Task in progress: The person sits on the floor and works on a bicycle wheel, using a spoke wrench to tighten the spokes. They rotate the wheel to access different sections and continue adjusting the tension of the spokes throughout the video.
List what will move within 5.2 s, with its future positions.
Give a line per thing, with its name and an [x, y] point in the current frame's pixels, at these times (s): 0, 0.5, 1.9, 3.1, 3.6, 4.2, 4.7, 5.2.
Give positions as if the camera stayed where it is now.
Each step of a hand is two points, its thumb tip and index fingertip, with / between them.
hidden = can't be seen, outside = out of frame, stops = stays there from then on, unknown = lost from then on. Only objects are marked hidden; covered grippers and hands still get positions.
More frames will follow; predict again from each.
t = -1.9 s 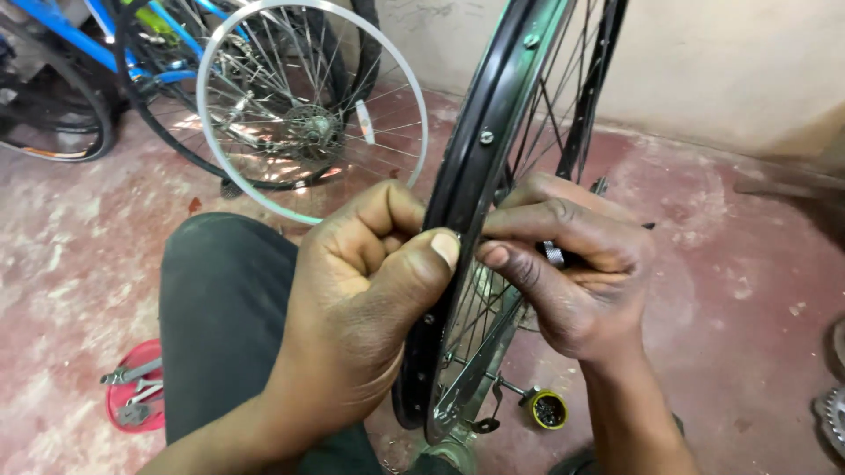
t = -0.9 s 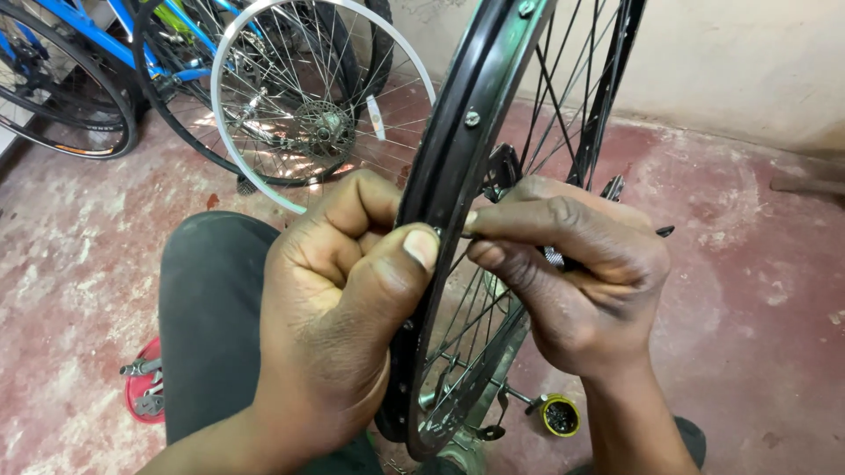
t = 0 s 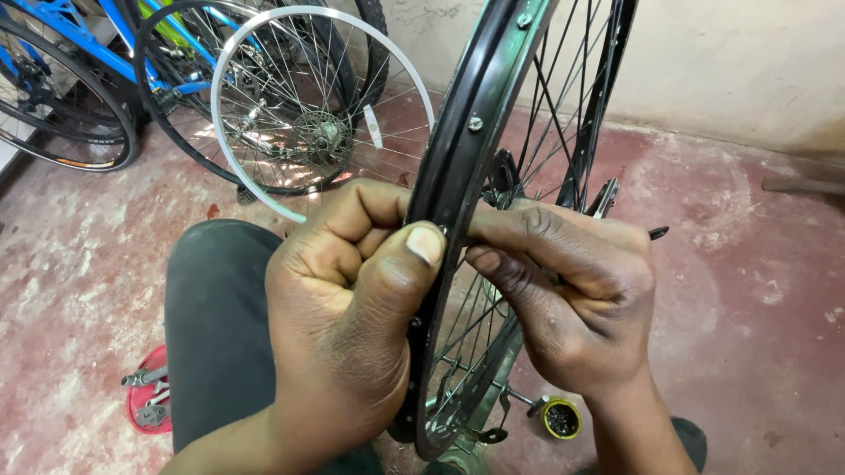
black bicycle wheel: [499, 198] [501, 197] [491, 211] [509, 210] [509, 200] [512, 211] stops
left hand: [422, 244]/[436, 229] [421, 238]/[437, 226] [427, 236]/[459, 223] [467, 199]/[483, 165] [466, 206]/[482, 169] [456, 212]/[456, 184] [448, 215]/[479, 185] [445, 221]/[472, 204]
right hand: [480, 257]/[461, 225] [483, 260]/[456, 235] [473, 247]/[462, 238] [543, 247]/[583, 170] [543, 239]/[564, 191] [547, 244]/[569, 194] [542, 239]/[571, 204] [548, 239]/[572, 201]

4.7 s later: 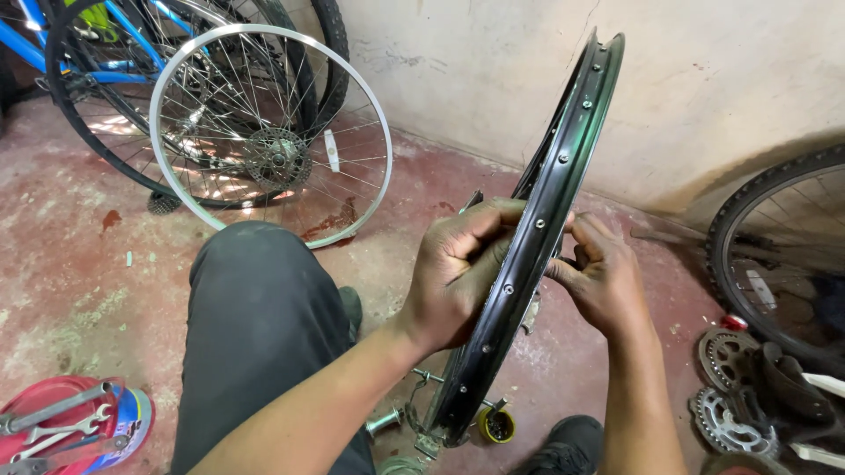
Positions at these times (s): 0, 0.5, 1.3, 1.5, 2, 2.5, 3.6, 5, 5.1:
small metal spoke wrench: hidden hidden hidden hidden hidden hidden hidden [579, 360] [599, 372]
left hand: [536, 237]/[553, 217] [533, 242]/[547, 230] [525, 246]/[548, 238] [521, 252]/[526, 208] [524, 247]/[548, 237] [521, 248]/[542, 242] [516, 260]/[531, 255] [516, 317]/[546, 287] [535, 330]/[551, 301]
right hand: [530, 261]/[551, 235] [532, 261]/[550, 233] [529, 262]/[553, 244] [530, 260]/[553, 243] [533, 260]/[552, 239] [536, 276]/[543, 244] [561, 279]/[547, 312] [511, 342]/[579, 260] [533, 358]/[592, 271]

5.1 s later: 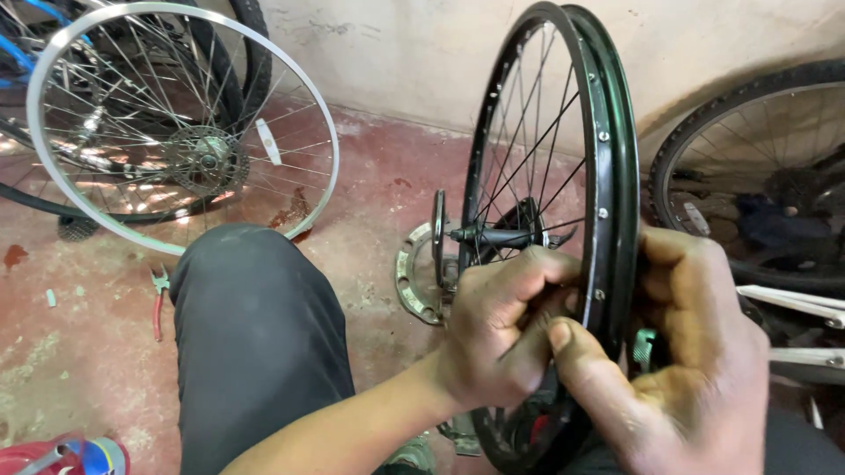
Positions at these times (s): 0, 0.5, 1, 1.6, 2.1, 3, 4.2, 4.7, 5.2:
black bicycle wheel: [548, 235] [532, 238] [530, 232] [549, 246] [551, 248] [552, 247] [591, 236] [599, 233] [611, 250]
small metal spoke wrench: [644, 347] [652, 361] [687, 386] [727, 415] hidden hidden [643, 272] hidden hidden
left hand: [580, 318]/[583, 282] [586, 305]/[591, 300] [601, 317]/[610, 287] [611, 331]/[613, 324] [614, 329]/[613, 313] [612, 335]/[619, 311] [610, 282]/[604, 266] [620, 276]/[614, 256] [611, 272]/[633, 252]
right hand: [570, 343]/[618, 243] [577, 301]/[630, 265] [625, 308]/[610, 269] [664, 365]/[665, 333] [664, 346]/[672, 330] [680, 344]/[684, 292] [596, 265]/[575, 267] [610, 274]/[585, 265] [595, 279]/[582, 261]

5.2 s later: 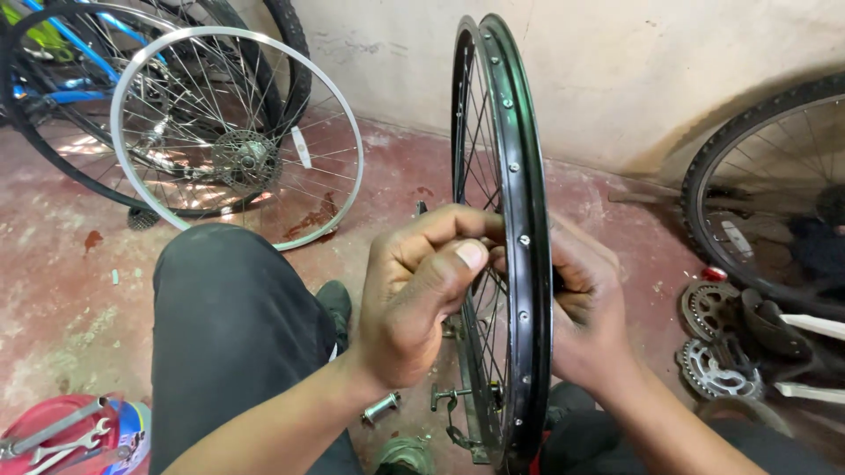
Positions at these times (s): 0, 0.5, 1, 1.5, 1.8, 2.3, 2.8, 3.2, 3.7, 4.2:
black bicycle wheel: [502, 244] [502, 245] [494, 253] [484, 240] [487, 238] [473, 236] [479, 236] [486, 242] [488, 252] [480, 244]
handful of silver spoke nipples: hidden hidden hidden [416, 252] [414, 259] hidden hidden hidden hidden [439, 286]
silver spoke nipple: hidden hidden hidden [381, 216] [403, 224] [447, 239] [504, 259] [479, 262] [456, 264] [439, 265]
left hand: [475, 259]/[508, 244] [522, 238]/[502, 242] [478, 222]/[505, 225] [381, 210]/[442, 193] [388, 230]/[448, 199] [467, 280]/[498, 257] [495, 286]/[492, 232] [509, 280]/[496, 274] [453, 269]/[467, 269] [421, 263]/[442, 266]
right hand: [503, 274]/[491, 256] [524, 252]/[517, 252] [510, 255]/[505, 249] [512, 249]/[504, 249] [533, 255]/[525, 244] [532, 271]/[495, 253] [528, 270]/[525, 258] [529, 282]/[515, 265] [521, 314]/[499, 308] [486, 297]/[478, 274]

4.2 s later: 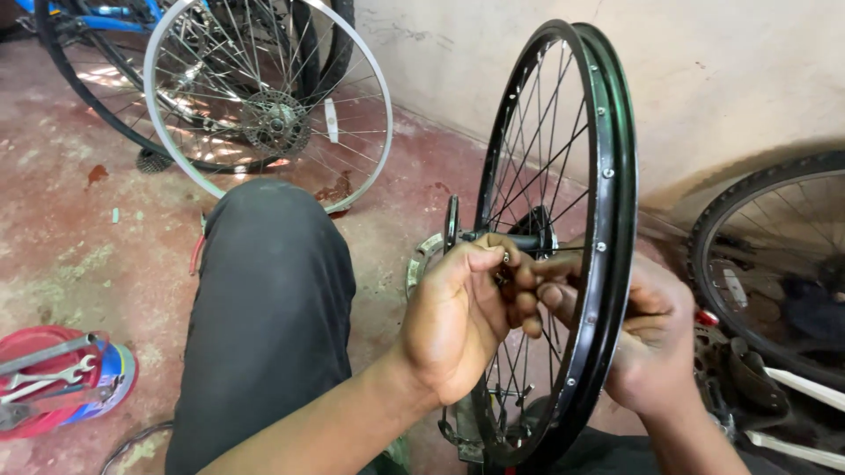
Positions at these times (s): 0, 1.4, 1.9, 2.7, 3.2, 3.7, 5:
black bicycle wheel: [552, 244] [556, 233] [553, 234] [557, 233] [563, 236] [564, 243] [571, 261]
handful of silver spoke nipples: [502, 277] [481, 278] [479, 277] [476, 277] [454, 286] [440, 276] hidden
silver spoke nipple: [506, 257] [480, 257] [488, 260] [466, 257] [442, 256] hidden hidden
silver spoke nipple: hidden hidden hidden [533, 274] [564, 273] [562, 264] hidden
left hand: [487, 251]/[510, 258] [470, 259]/[488, 263] [474, 262]/[492, 265] [454, 263]/[468, 266] [432, 250]/[448, 264] [429, 222]/[453, 234] [467, 401]/[459, 405]
right hand: [550, 296]/[543, 273] [513, 301]/[514, 273] [512, 311]/[502, 282] [553, 289]/[573, 287] [584, 281]/[574, 268] [575, 270]/[575, 257] [546, 212]/[557, 197]

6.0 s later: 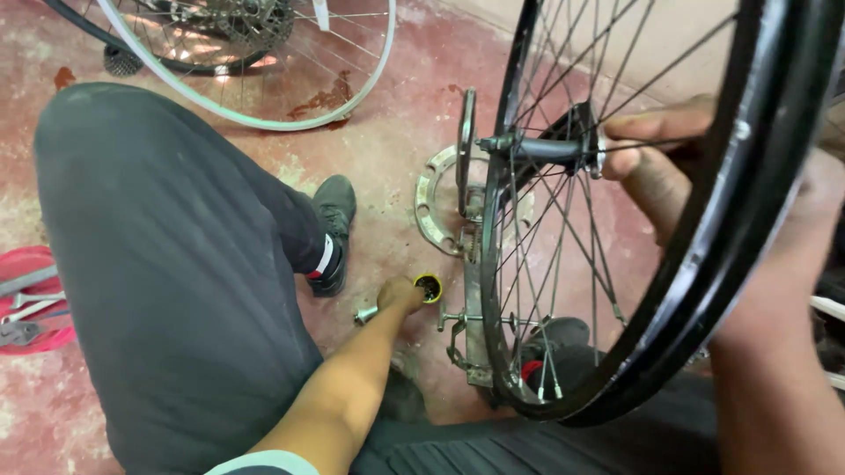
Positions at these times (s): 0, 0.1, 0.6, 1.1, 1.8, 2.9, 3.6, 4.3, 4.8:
small metal spoke wrench: hidden hidden hidden hidden hidden [793, 446] [746, 440] [701, 435] [701, 436]
silver spoke nipple: hidden hidden hidden hidden hidden [689, 344] [612, 352] [604, 355] [614, 339]
left hand: [414, 291]/[407, 291] [415, 288]/[407, 289] [434, 272]/[433, 276] [443, 277]/[441, 287] [417, 262]/[414, 264] [581, 408]/[603, 331] [577, 407]/[591, 334] [580, 409]/[621, 338] [585, 400]/[625, 328]
right hand: [615, 161]/[641, 134] [625, 165]/[651, 139] [659, 188]/[676, 164] [649, 185]/[658, 157] [727, 179]/[739, 159] [685, 374]/[709, 370] [611, 382]/[621, 377] [604, 391]/[634, 385] [618, 359]/[640, 363]

